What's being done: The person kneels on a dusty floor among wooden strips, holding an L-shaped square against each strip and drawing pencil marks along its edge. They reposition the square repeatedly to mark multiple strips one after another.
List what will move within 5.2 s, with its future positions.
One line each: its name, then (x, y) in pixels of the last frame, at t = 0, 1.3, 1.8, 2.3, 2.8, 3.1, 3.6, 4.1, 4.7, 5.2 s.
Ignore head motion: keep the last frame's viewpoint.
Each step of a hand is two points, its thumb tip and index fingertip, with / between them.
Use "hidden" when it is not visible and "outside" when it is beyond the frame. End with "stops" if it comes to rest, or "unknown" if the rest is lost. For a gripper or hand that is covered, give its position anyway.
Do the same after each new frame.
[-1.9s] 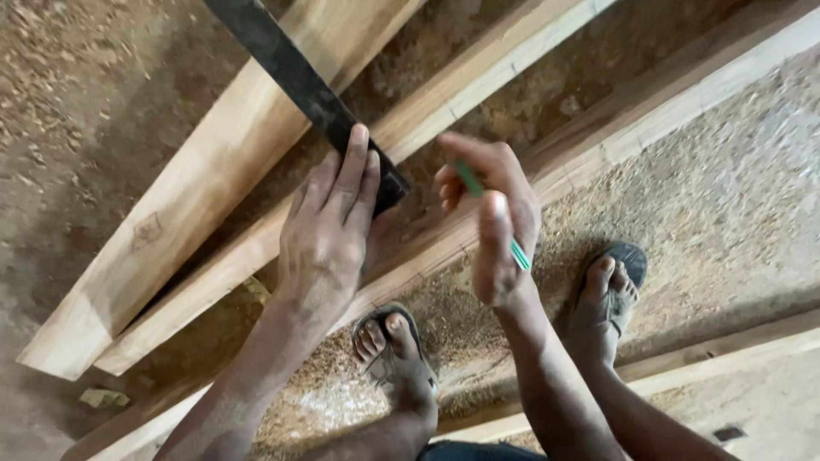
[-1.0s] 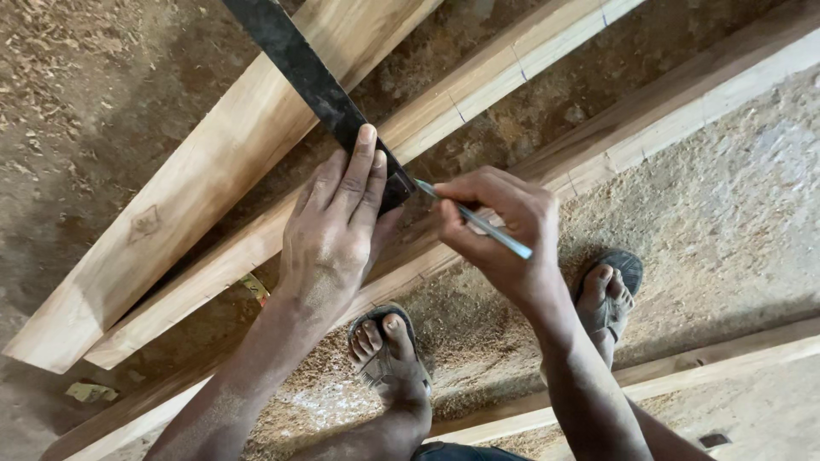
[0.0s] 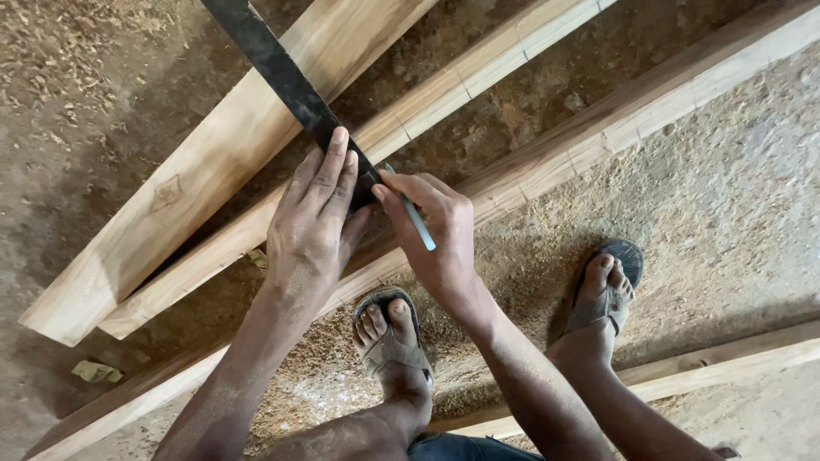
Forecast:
black L-shaped try square: (302, 102) (297, 119) (305, 122) (312, 123) (309, 120) (309, 122) (315, 117) (318, 120) (301, 115) (278, 136)
green and white pen: (411, 210) (406, 214) (407, 211) (411, 212) (410, 211) (409, 210) (438, 189) (419, 186) (401, 208) (379, 219)
left hand: (359, 215)/(356, 151) (358, 219)/(341, 160) (363, 215)/(347, 161) (370, 214)/(353, 160) (367, 218)/(352, 160) (366, 216)/(349, 161) (358, 207)/(351, 166) (366, 198)/(357, 165) (360, 202)/(340, 153) (343, 218)/(317, 170)
right hand: (379, 189)/(380, 170) (370, 197)/(371, 181) (374, 195)/(377, 180) (377, 195)/(382, 180) (377, 196)/(380, 183) (374, 195)/(379, 182) (400, 175)/(398, 157) (389, 174)/(388, 165) (369, 190)/(372, 175) (345, 205)/(346, 190)

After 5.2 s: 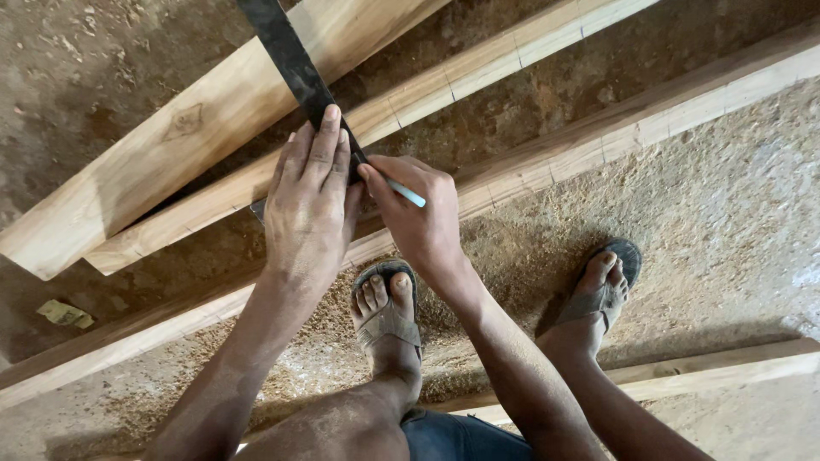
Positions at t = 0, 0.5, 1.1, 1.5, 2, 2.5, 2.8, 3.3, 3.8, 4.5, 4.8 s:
black L-shaped try square: (307, 87) (297, 93) (294, 94) (291, 97) (298, 97) (299, 98) (297, 98) (302, 92) (311, 91) (310, 87) (287, 99)
green and white pen: (397, 188) (387, 190) (384, 190) (383, 191) (389, 187) (390, 187) (388, 188) (431, 193) (394, 156) (403, 190) (377, 192)
left hand: (358, 185)/(342, 130) (345, 194)/(331, 136) (343, 196)/(327, 136) (344, 195)/(326, 138) (348, 192)/(331, 136) (347, 191)/(331, 139) (347, 194)/(331, 142) (348, 171)/(336, 131) (337, 175)/(341, 130) (352, 179)/(339, 127) (331, 196)/(316, 147)
right hand: (365, 169)/(368, 155) (355, 176)/(358, 160) (350, 176)/(354, 162) (348, 179)/(351, 163) (354, 173)/(356, 159) (354, 174)/(357, 162) (354, 174)/(355, 162) (381, 161)/(379, 143) (363, 141)/(361, 124) (371, 173)/(367, 155) (335, 177)/(328, 167)

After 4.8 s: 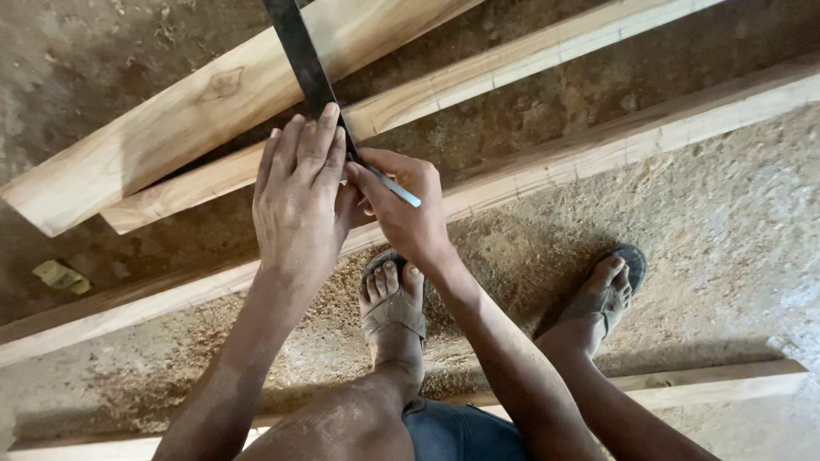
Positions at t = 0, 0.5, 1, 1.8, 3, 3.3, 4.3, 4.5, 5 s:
black L-shaped try square: (314, 85) (280, 106) (278, 99) (279, 104) (277, 106) (281, 104) (283, 99) (280, 97) (237, 115)
green and white pen: (392, 186) (367, 189) (370, 184) (374, 180) (370, 184) (386, 198) (398, 200) (366, 182) (327, 194)
left hand: (346, 186)/(338, 135) (323, 200)/(304, 148) (324, 198)/(292, 111) (330, 200)/(291, 110) (326, 204)/(292, 117) (327, 203)/(296, 112) (333, 199)/(298, 106) (330, 195)/(294, 103) (295, 212)/(254, 124)
right hand: (353, 166)/(346, 156) (321, 177)/(312, 179) (323, 177)/(315, 177) (323, 174)/(315, 181) (320, 179)/(313, 184) (344, 177)/(334, 171) (372, 192)/(367, 182) (330, 172)/(330, 170) (283, 187)/(278, 194)

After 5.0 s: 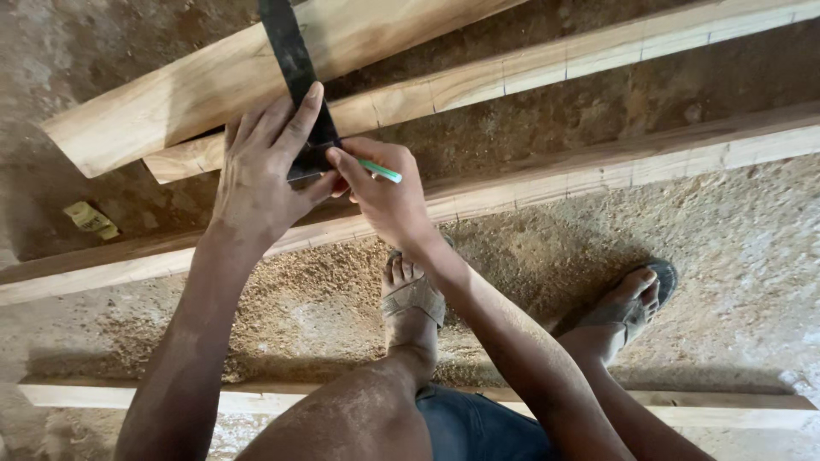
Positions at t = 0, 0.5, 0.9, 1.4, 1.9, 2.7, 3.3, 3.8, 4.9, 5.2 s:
black L-shaped try square: (299, 74) (275, 86) (273, 86) (276, 82) (280, 76) (279, 75) (277, 73) (274, 74) (218, 106) (217, 105)
green and white pen: (374, 168) (351, 173) (351, 171) (355, 166) (381, 177) (377, 191) (367, 216) (352, 175) (311, 190) (309, 189)
left hand: (339, 182)/(317, 86) (316, 185)/(290, 94) (318, 189)/(288, 96) (319, 180)/(293, 90) (323, 175)/(299, 82) (328, 177)/(294, 82) (324, 177)/(292, 82) (319, 177)/(290, 85) (277, 196)/(232, 116) (274, 196)/(230, 113)
right hand: (332, 154)/(325, 161) (308, 162)/(303, 174) (309, 161)/(303, 172) (311, 158)/(307, 173) (355, 156)/(346, 139) (344, 172)/(344, 166) (352, 202)/(338, 183) (310, 146)/(306, 159) (262, 173)/(251, 183) (261, 171)/(259, 194)

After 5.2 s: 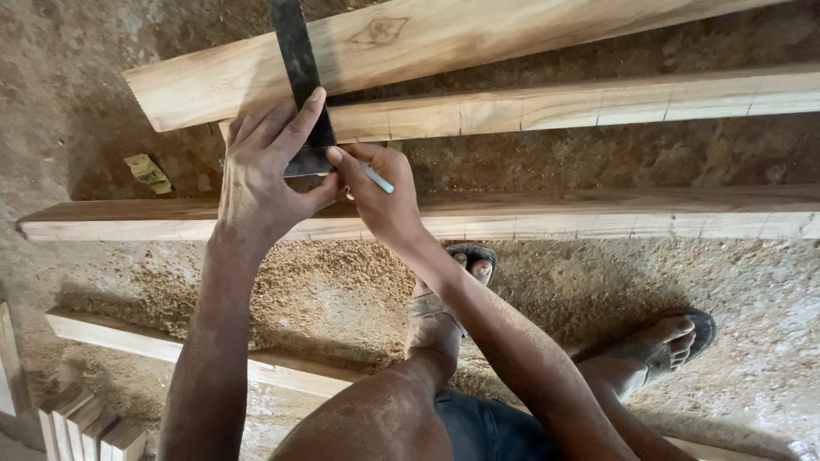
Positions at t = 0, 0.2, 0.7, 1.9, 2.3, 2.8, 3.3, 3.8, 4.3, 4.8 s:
black L-shaped try square: (304, 79) (301, 78) (309, 76) (308, 72) (305, 65) (239, 87) (234, 82) (251, 110) outside outside
green and white pen: (374, 177) (374, 174) (405, 197) (390, 175) (383, 171) (322, 174) (314, 165) (383, 190) (663, 267) outside
narrow wooden strip with marks: (556, 109) (556, 109) (556, 109) (556, 109) (556, 109) (556, 109) (556, 109) (556, 109) (679, 85) (680, 161)
left hand: (337, 178)/(318, 90) (334, 178)/(318, 91) (342, 174)/(322, 85) (353, 173)/(323, 85) (347, 172)/(318, 81) (281, 186)/(248, 107) (272, 180)/(243, 97) (243, 190)/(157, 133) (523, 119)/(504, 62) (400, 186)/(396, 169)
right hand: (333, 152)/(324, 173) (331, 151)/(323, 173) (381, 177)/(388, 156) (352, 157)/(357, 161) (345, 160)/(334, 156) (273, 162)/(267, 173) (262, 153)/(259, 167) (310, 182)/(303, 163) outside outside

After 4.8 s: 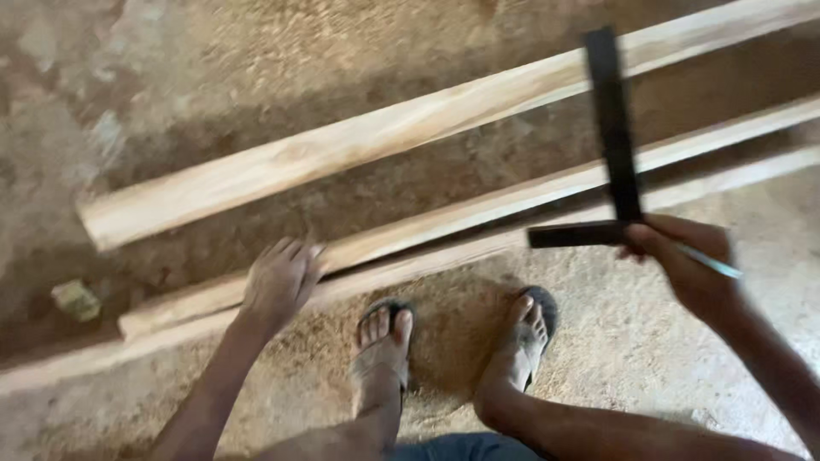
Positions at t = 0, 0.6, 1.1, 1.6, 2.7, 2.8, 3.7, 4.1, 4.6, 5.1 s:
black L-shaped try square: (619, 160) (486, 224) (509, 202) (540, 159) (374, 131) (373, 132) (370, 137) (373, 136) stops
green and white pen: (702, 259) (557, 288) (582, 274) (596, 240) (432, 182) (431, 182) (430, 186) (432, 185) (461, 192) (439, 172)
wide wooden plank with a knot: (448, 113) (457, 112) (444, 144) (558, 103) (519, 118) stops
left hand: (323, 262)/(317, 253) (324, 186)/(297, 132) (377, 174)/(371, 158) (406, 131)/(409, 115) (393, 206)/(385, 141) (391, 208)/(383, 143) (388, 212)/(382, 146) (390, 212)/(385, 144) (399, 206)/(384, 141) (401, 207)/(385, 140)
right hand: (640, 235)/(629, 236) (520, 278)/(510, 290) (535, 261)/(528, 272) (550, 220)/(530, 227) (395, 186)/(396, 204) (396, 187)/(395, 204) (395, 188)/(390, 205) (396, 187)/(390, 205) (441, 179)/(438, 170) (418, 165)/(418, 154)

